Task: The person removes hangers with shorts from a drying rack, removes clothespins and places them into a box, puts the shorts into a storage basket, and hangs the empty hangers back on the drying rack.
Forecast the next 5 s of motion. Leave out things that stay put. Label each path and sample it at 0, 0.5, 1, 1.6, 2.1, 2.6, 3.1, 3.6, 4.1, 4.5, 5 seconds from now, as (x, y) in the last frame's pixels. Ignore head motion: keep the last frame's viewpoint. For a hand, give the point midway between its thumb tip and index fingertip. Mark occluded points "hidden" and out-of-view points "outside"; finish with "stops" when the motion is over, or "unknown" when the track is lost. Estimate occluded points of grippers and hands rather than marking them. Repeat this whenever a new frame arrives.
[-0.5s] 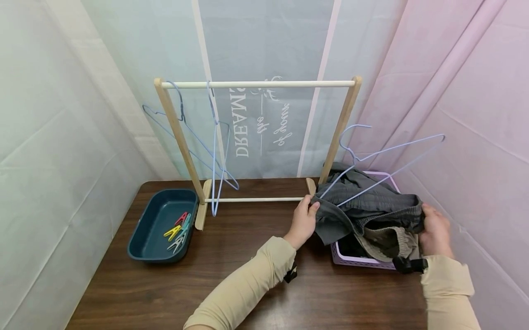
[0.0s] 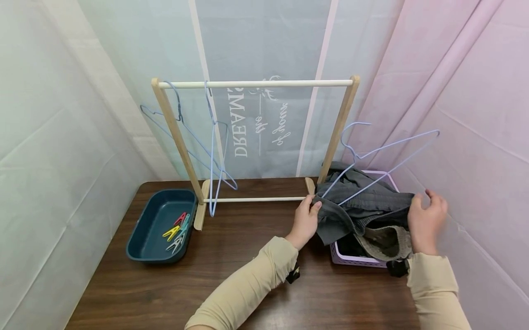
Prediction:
light blue wire hanger: (369, 172) (383, 168) (392, 164) (402, 156) (425, 151) (401, 156) (393, 168) (395, 179) (346, 186) (318, 183) (303, 161)
left hand: (326, 200) (337, 199) (349, 201) (354, 209) (354, 219) (346, 237) (302, 219) (237, 206) (195, 187) (183, 165) (188, 154)
right hand: (432, 192) (375, 187) (369, 186) (380, 179) (414, 171) (394, 183) (392, 196) (396, 214) (360, 215) (328, 206) (306, 171)

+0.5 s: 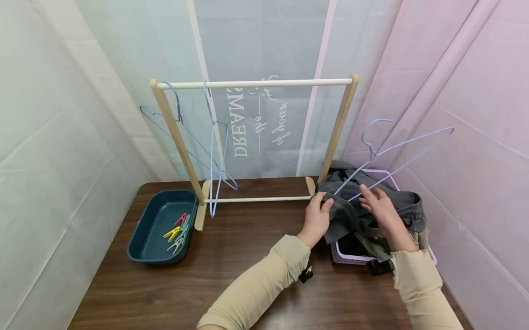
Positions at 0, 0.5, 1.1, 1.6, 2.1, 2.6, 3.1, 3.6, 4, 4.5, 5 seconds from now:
dark gray shorts: (364, 204) (362, 204) (360, 203) (356, 202) stops
light blue wire hanger: (383, 167) (392, 163) (402, 155) (425, 149) (400, 155) (393, 167) (395, 178) (346, 185) (318, 182) (302, 161) (284, 153)
left hand: (338, 198) (349, 200) (355, 208) (354, 218) (347, 236) (303, 218) (237, 206) (195, 188) (183, 165) (188, 154) (188, 156)
right hand: (375, 186) (369, 185) (380, 178) (414, 170) (394, 182) (392, 195) (396, 213) (360, 214) (328, 205) (306, 170) (286, 156)

